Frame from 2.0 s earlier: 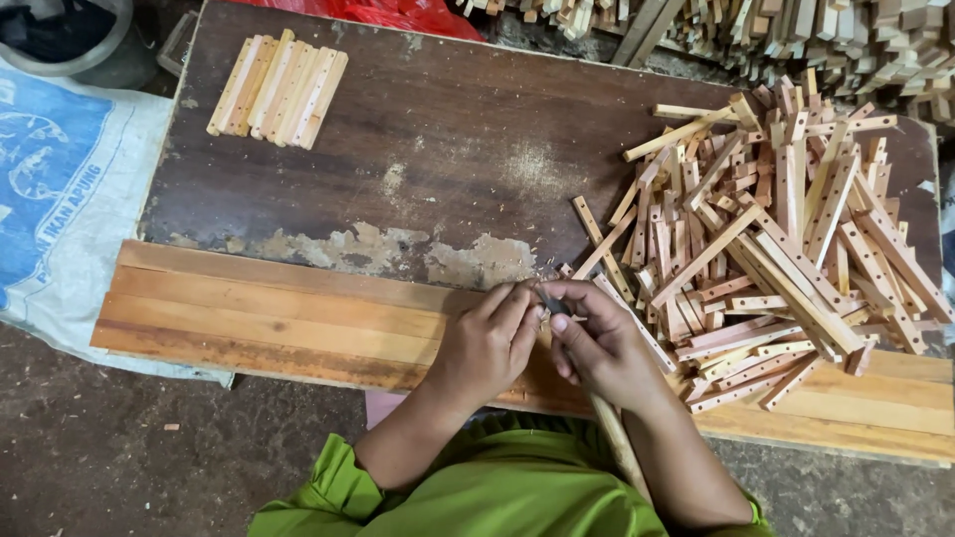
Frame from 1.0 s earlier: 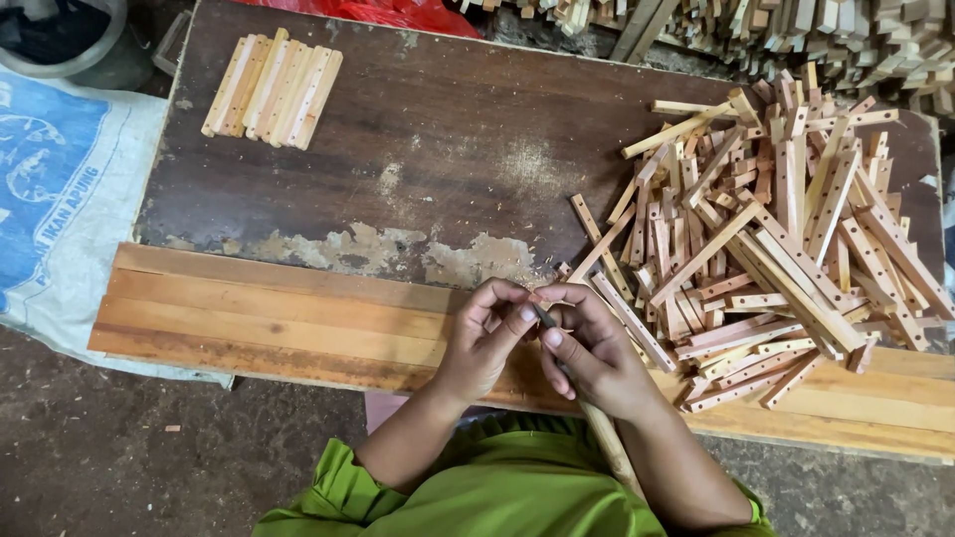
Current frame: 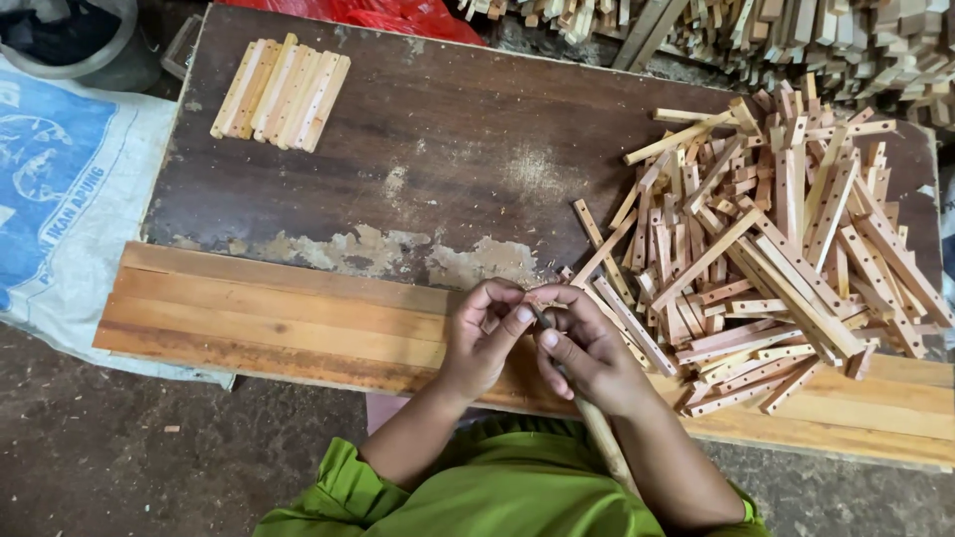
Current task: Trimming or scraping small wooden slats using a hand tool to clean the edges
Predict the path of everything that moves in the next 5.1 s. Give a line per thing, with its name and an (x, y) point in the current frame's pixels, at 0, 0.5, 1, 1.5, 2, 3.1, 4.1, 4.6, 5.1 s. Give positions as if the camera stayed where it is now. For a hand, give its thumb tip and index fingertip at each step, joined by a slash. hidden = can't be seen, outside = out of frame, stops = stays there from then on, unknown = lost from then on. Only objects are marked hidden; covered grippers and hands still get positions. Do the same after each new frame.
long wooden-handled carving knife: (594, 418) (606, 405) (594, 419) (603, 416) (601, 404) (597, 417) (595, 412) (592, 409) (592, 347)
pinkish drilled wooden slat: (524, 303) (526, 301) (527, 304) (525, 306) (533, 317) (528, 305) (525, 303) (522, 303) (506, 291)
left hand: (528, 311)/(522, 301) (523, 301)/(535, 301) (525, 303)/(532, 314) (531, 306)/(535, 317) (539, 317)/(551, 318) (527, 314)/(526, 319) (526, 303)/(537, 315) (526, 302)/(533, 320) (508, 332)/(498, 295)
right hand: (547, 335)/(533, 295) (574, 318)/(557, 283) (549, 336)/(535, 297) (566, 337)/(548, 295) (572, 316)/(557, 291) (552, 338)/(537, 304) (554, 326)/(534, 294) (547, 327)/(530, 297) (529, 257)/(537, 218)

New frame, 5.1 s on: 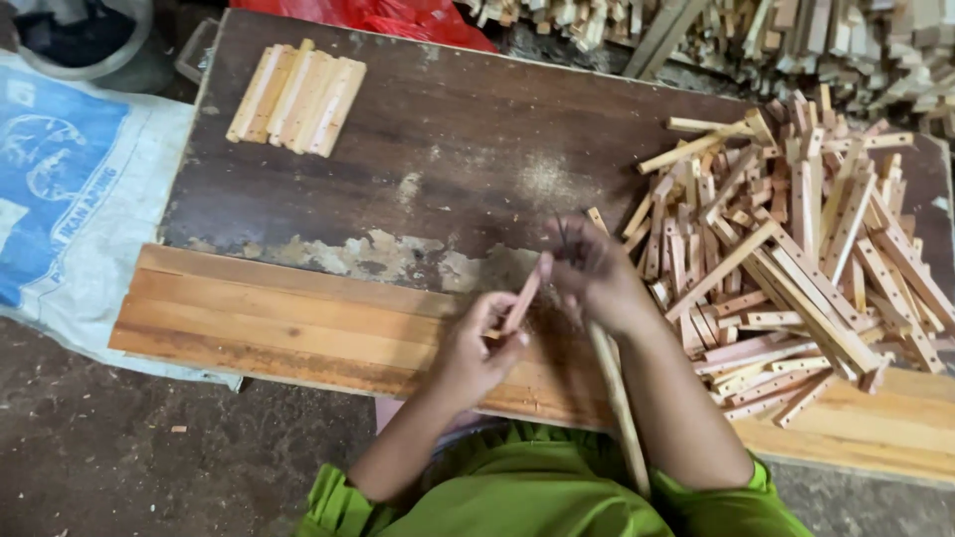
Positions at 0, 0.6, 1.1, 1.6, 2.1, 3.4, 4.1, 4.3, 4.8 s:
long wooden-handled carving knife: (606, 358) (501, 280) (647, 368) (680, 391) (646, 436) (632, 441) (630, 420) (629, 430) (625, 432)
pinkish drilled wooden slat: (522, 301) (352, 105) (356, 117) stops
yellowish drilled wooden slat: (606, 239) (606, 239) (606, 239) (573, 227) (576, 307) (561, 318) (562, 319) (552, 303) (550, 310)
left hand: (521, 341)/(510, 304) (349, 148)/(341, 148) (589, 232)/(616, 211) (571, 237)/(564, 218) (580, 314)/(581, 299) (563, 327)/(553, 319) (565, 324)/(563, 319) (541, 302)/(554, 300) (547, 313)/(554, 319)
right hand: (544, 267)/(551, 228) (421, 189)/(432, 152) (627, 277)/(614, 232) (699, 286)/(659, 249) (606, 338)/(592, 292) (587, 355)/(570, 311) (601, 323)/(582, 293) (592, 336)/(571, 295) (579, 342)/(562, 305)

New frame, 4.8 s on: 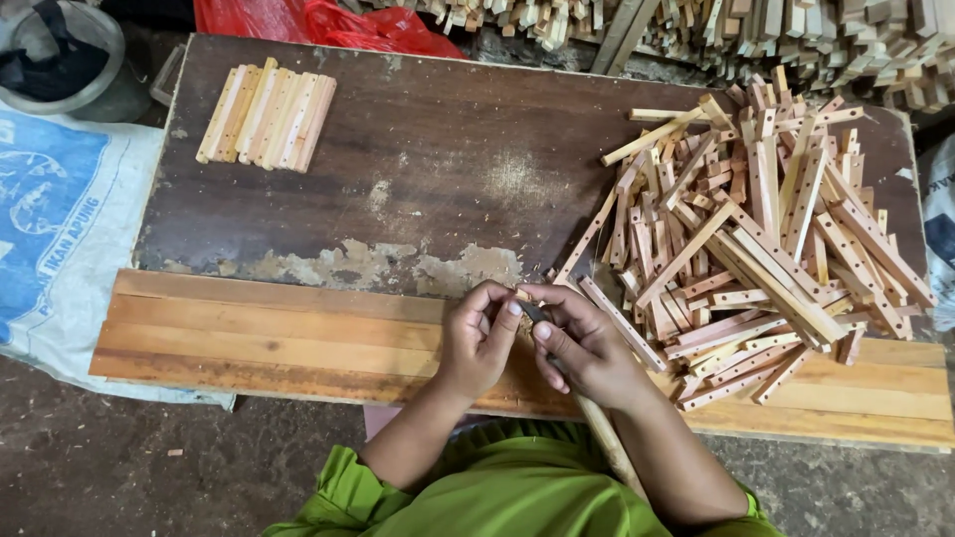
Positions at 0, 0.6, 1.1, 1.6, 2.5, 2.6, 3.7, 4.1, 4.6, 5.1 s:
long wooden-handled carving knife: (592, 415) (592, 415) (594, 407) (591, 417) (589, 415) (594, 404) (592, 411) (591, 401) (582, 412) (602, 395)
yellowish drilled wooden slat: (515, 300) (513, 304) (513, 300) (517, 309) (517, 308) (521, 313) (508, 308) (510, 316) (515, 304) (505, 355)
right hand: (544, 329)/(526, 295) (540, 326)/(522, 294) (557, 323)/(536, 281) (543, 337)/(522, 303) (538, 337)/(520, 298) (551, 320)/(529, 292) (550, 330)/(529, 291) (547, 314)/(527, 291) (535, 334)/(519, 294) (564, 304)/(546, 274)

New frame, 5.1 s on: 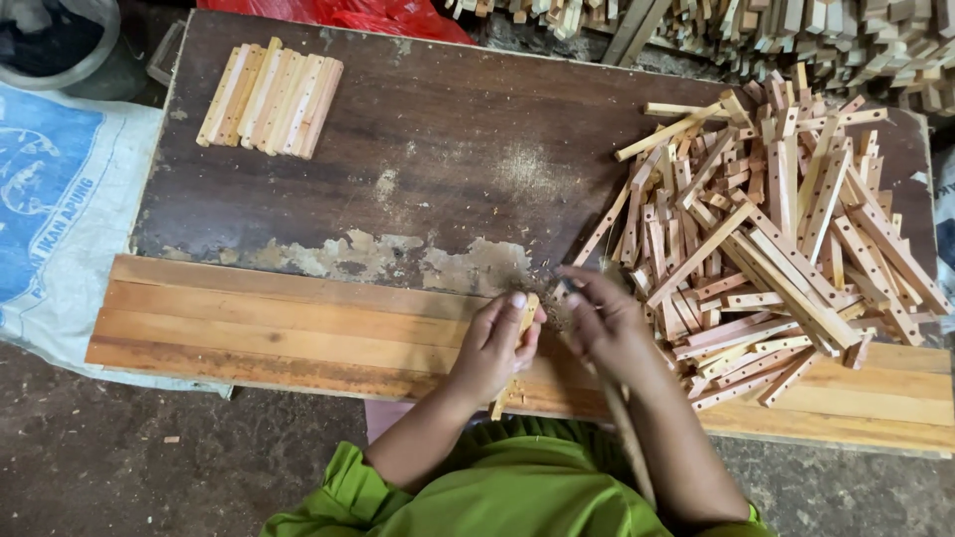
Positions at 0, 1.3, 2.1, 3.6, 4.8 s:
long wooden-handled carving knife: (612, 395) (595, 408) (606, 392) (601, 408) (600, 412)
yellowish drilled wooden slat: (513, 352) (500, 296) (508, 288) (528, 293) (523, 313)
left hand: (520, 297)/(542, 318) (508, 300)/(511, 285) (477, 286)/(456, 250) (528, 304)/(534, 278) (523, 321)/(523, 328)
right hand: (576, 302)/(558, 271) (557, 324)/(536, 287) (560, 323)/(556, 283) (561, 317)/(545, 289) (555, 319)/(537, 287)

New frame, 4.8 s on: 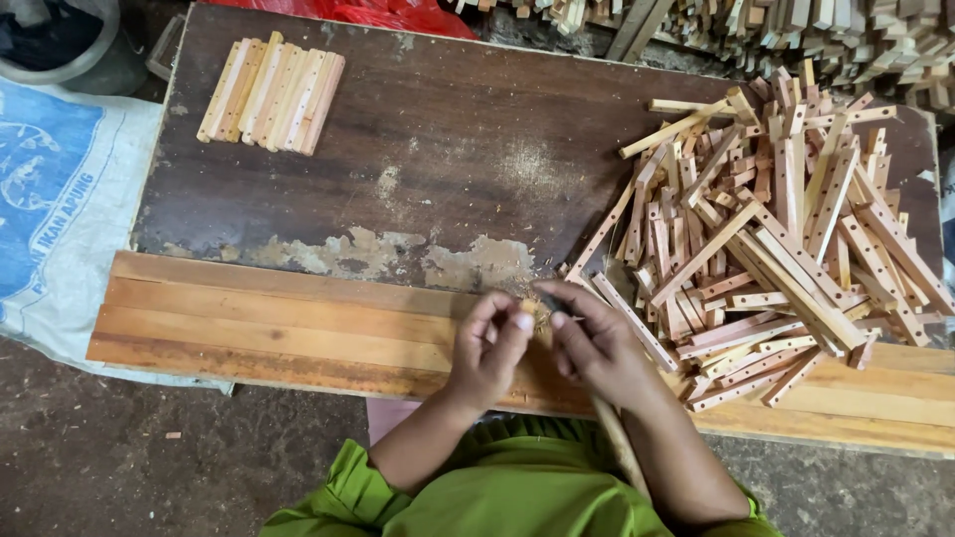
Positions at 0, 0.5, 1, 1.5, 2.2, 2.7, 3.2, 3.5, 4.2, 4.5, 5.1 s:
yellowish drilled wooden slat: (525, 310) (520, 304) (518, 297) (520, 304) (525, 318) (519, 298) (524, 299) (520, 298) (520, 301) (514, 301) (504, 318)
left hand: (525, 319)/(525, 326) (522, 308)/(514, 320) (514, 299)/(530, 305) (519, 306)/(527, 321) (526, 322)/(540, 321) (512, 290)/(525, 296) (522, 298)/(527, 309) (521, 297)/(528, 306) (517, 298)/(530, 301) (515, 300)/(525, 306) (525, 316)/(533, 318)
right hand: (558, 317)/(540, 284) (543, 330)/(522, 298) (553, 329)/(530, 293) (543, 332)/(525, 298) (556, 310)/(540, 285) (542, 329)/(525, 289) (545, 331)/(527, 292) (547, 322)/(528, 290) (541, 332)/(524, 290) (540, 331)/(522, 294) (540, 315)/(525, 286)

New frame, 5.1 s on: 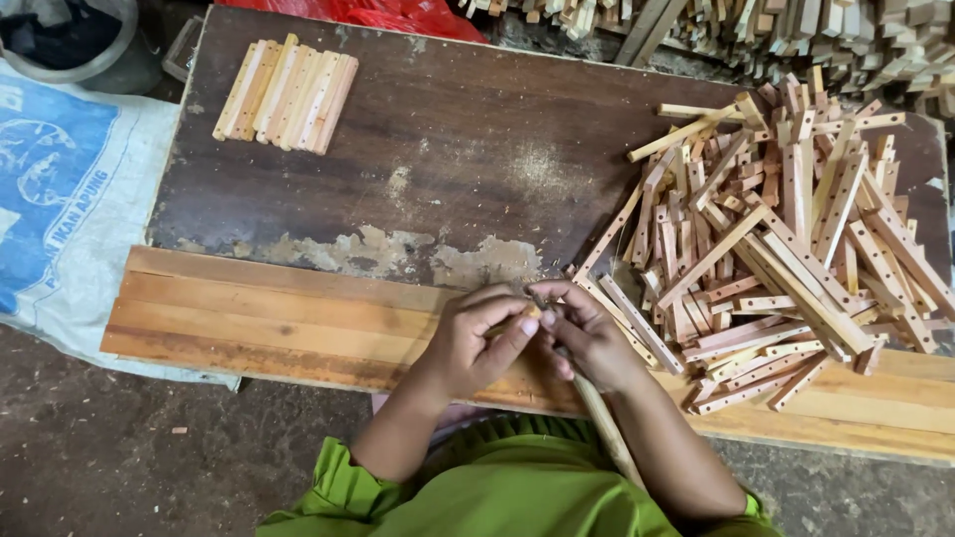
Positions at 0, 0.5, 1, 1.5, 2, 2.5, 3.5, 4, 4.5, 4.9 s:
long wooden-handled carving knife: (594, 404) (565, 315) (456, 226) (597, 296) (691, 405) (623, 431) (630, 436) (627, 434) (640, 428) (622, 438)
yellowish drilled wooden slat: (515, 318) (467, 262) (349, 112) stops
tan drilled wooden slat: hidden hidden hidden hidden (610, 220) (554, 297) (563, 301) (562, 301) (567, 314) (562, 316)
left hand: (534, 317)/(542, 319) (475, 299)/(463, 261) (341, 156)/(339, 162) (503, 218)/(503, 197) (613, 227)/(609, 228) (559, 313)/(566, 300) (566, 317)/(578, 299) (564, 319)/(574, 299) (568, 320)/(582, 297) (563, 324)/(554, 319)
right hand: (548, 317)/(533, 288) (490, 225)/(496, 193) (392, 117)/(409, 95) (530, 188)/(521, 142) (702, 306)/(680, 271) (577, 335)/(569, 288) (588, 342)/(578, 303) (584, 343)/(575, 305) (611, 328)/(599, 291) (580, 355)/(569, 309)

